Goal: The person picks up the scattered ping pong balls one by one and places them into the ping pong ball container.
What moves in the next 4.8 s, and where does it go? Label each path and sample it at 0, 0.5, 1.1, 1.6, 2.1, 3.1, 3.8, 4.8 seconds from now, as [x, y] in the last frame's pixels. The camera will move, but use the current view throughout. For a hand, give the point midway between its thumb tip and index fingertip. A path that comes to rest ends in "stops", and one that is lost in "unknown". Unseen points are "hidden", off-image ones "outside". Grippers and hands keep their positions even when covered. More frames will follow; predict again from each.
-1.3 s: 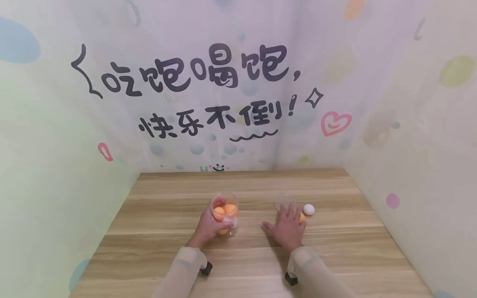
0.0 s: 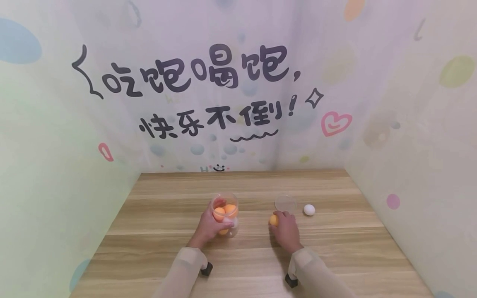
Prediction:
orange ping pong ball: [274, 220] [273, 220] [270, 218] [267, 217] [264, 216] [258, 213] [251, 211] [243, 207]
right hand: [271, 220] [268, 219] [265, 216] [262, 216] [258, 215] [252, 211] [244, 209] [237, 204]

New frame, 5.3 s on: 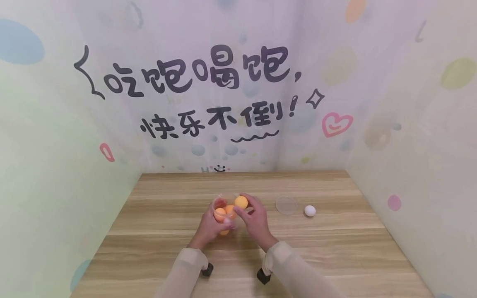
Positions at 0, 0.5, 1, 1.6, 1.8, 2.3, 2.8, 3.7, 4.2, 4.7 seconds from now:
orange ping pong ball: [241, 203] [235, 198] [233, 198] [225, 203] stops
right hand: [236, 200] [231, 197] [229, 198] [233, 199] [236, 202] [240, 207] [245, 212] [251, 217] [253, 217] [257, 216]

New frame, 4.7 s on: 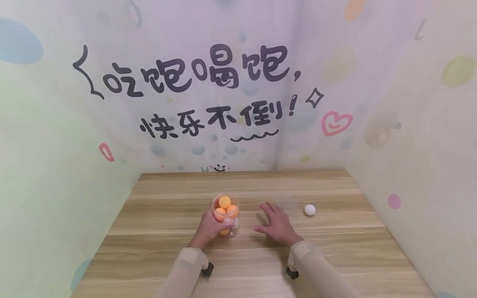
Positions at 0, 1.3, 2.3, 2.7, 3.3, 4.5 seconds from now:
white ping pong ball: [309, 210] [309, 210] [309, 210] hidden hidden [293, 213]
right hand: [257, 216] [266, 214] [279, 210] [285, 210] [288, 212] [289, 213]

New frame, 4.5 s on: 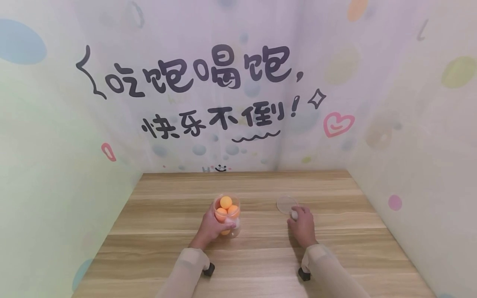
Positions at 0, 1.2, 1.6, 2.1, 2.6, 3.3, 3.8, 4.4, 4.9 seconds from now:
white ping pong ball: [294, 214] [283, 217] [279, 217] [276, 216] [271, 215] [263, 216] [260, 215] [252, 213] [244, 210]
right hand: [290, 214] [279, 215] [275, 215] [272, 214] [268, 213] [260, 215] [256, 215] [247, 211] [240, 208]

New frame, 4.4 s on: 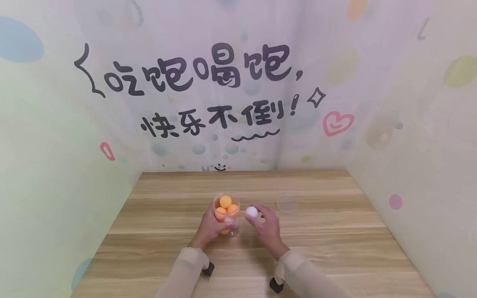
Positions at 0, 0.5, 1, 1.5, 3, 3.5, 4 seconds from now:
white ping pong ball: [252, 212] [244, 209] [240, 205] [235, 202] [224, 209] stops
right hand: [247, 210] [240, 207] [236, 202] [231, 200] [235, 207] [242, 211] [246, 214]

